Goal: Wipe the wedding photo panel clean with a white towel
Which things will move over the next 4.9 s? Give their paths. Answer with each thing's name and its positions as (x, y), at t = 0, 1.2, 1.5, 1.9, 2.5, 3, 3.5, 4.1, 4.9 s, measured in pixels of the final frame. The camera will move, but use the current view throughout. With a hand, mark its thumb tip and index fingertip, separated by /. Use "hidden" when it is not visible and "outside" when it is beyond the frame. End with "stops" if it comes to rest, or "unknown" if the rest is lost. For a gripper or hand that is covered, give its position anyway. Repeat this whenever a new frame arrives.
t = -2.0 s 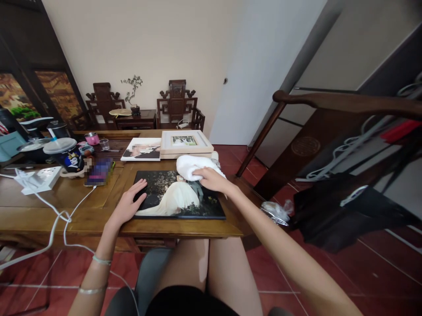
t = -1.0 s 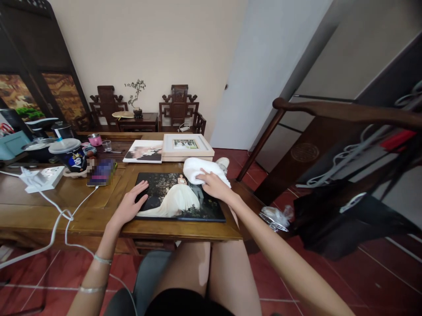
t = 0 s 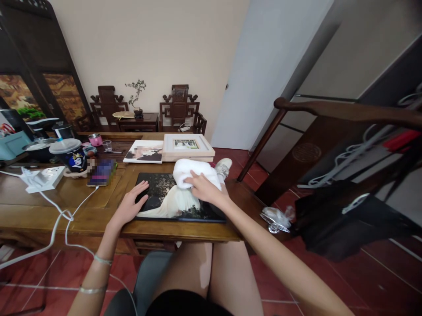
white folded towel: (196, 174) (177, 190) (181, 204) (181, 177) (182, 210) (171, 173) (188, 172) (197, 194) (209, 205)
right hand: (197, 189)/(182, 184) (177, 209)/(162, 203) (192, 228)/(172, 228) (177, 192)/(164, 185) (199, 235)/(177, 238) (170, 184)/(156, 181) (190, 184)/(176, 182) (207, 213)/(187, 210) (223, 230)/(200, 229)

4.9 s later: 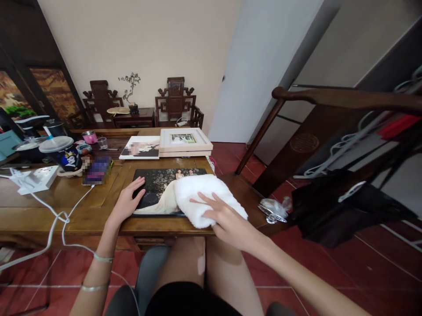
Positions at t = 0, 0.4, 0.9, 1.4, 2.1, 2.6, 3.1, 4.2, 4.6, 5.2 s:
white folded towel: (208, 199) (202, 165) (220, 210) (201, 168) (191, 200) (186, 179) (193, 191) (184, 179) (178, 192) (206, 173)
right hand: (222, 225)/(199, 224) (205, 178)/(191, 176) (236, 239)/(211, 236) (203, 183)/(188, 179) (203, 226)/(183, 226) (186, 196)/(170, 191) (204, 213)/(183, 211) (184, 194)/(169, 189) (174, 214)/(158, 207) (209, 191)/(193, 184)

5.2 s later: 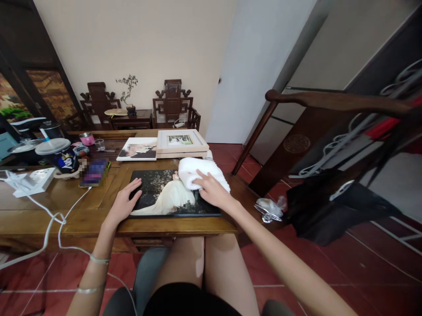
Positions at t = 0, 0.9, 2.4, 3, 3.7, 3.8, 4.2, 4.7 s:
white folded towel: (202, 174) (185, 200) (159, 192) (209, 187) (166, 170) (182, 166) (203, 190) (196, 171)
left hand: (142, 191)/(144, 182) (143, 191)/(145, 183) (133, 184)/(136, 174) (144, 192)/(144, 183) stops
right hand: (205, 191)/(189, 185) (195, 226)/(176, 224) (159, 212)/(144, 211) (214, 208)/(195, 202) (168, 180)/(155, 177) (183, 177)/(171, 175) (213, 214)/(193, 210) (199, 186)/(185, 180)

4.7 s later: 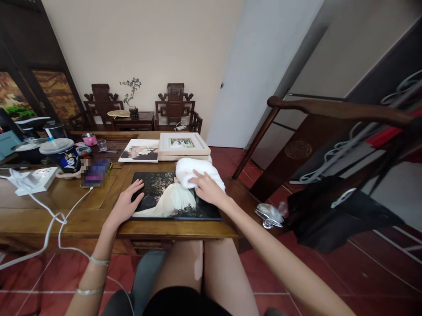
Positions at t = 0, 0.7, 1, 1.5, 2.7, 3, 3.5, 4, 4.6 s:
white folded towel: (198, 174) (202, 212) (196, 179) (206, 203) (214, 218) (203, 192) (200, 179) (207, 205) (195, 191)
right hand: (201, 189)/(187, 183) (221, 240)/(199, 243) (201, 195)/(186, 191) (212, 229)/(193, 226) (230, 250)/(207, 248) (213, 213)/(194, 209) (202, 195)/(188, 190) (215, 231)/(194, 227) (195, 210)/(179, 205)

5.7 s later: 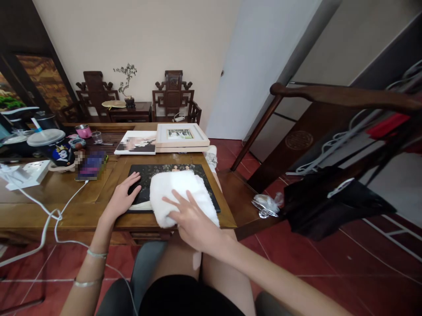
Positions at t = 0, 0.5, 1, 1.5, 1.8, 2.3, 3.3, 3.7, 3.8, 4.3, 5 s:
white folded towel: (181, 197) (173, 172) (170, 188) (171, 179) (153, 185) (176, 180) (200, 177) (196, 192) (195, 178) (202, 173) (196, 166)
left hand: (142, 185)/(143, 177) (142, 186)/(142, 177) (142, 186)/(142, 177) (139, 184)/(141, 175) (123, 176)/(128, 167) (141, 185)/(143, 176) (144, 189)/(144, 178) (144, 189)/(144, 178) (144, 189)/(144, 178) (140, 186)/(142, 177) (140, 188)/(142, 176)
right hand: (184, 224)/(167, 222) (173, 188)/(159, 183) (168, 209)/(154, 203) (172, 197)/(156, 192) (153, 205)/(139, 205) (184, 196)/(167, 197) (204, 198)/(186, 192) (208, 215)/(188, 214) (202, 196)/(184, 194) (206, 192)/(190, 188) (203, 180)/(188, 179)

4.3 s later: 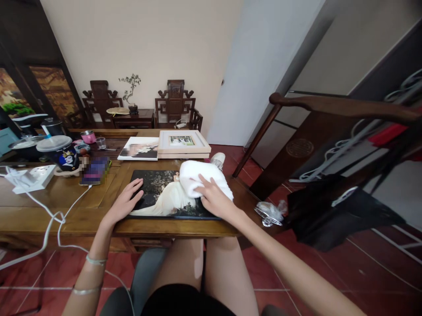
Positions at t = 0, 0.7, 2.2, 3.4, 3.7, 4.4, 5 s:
white folded towel: (204, 179) (197, 172) (195, 204) (184, 199) (183, 170) (173, 199) (171, 193)
right hand: (207, 199)/(192, 194) (205, 186)/(190, 184) (200, 230)/(180, 226) (193, 221)/(173, 220) (183, 183)/(171, 178) (181, 223)/(163, 221) (175, 215)/(158, 212)

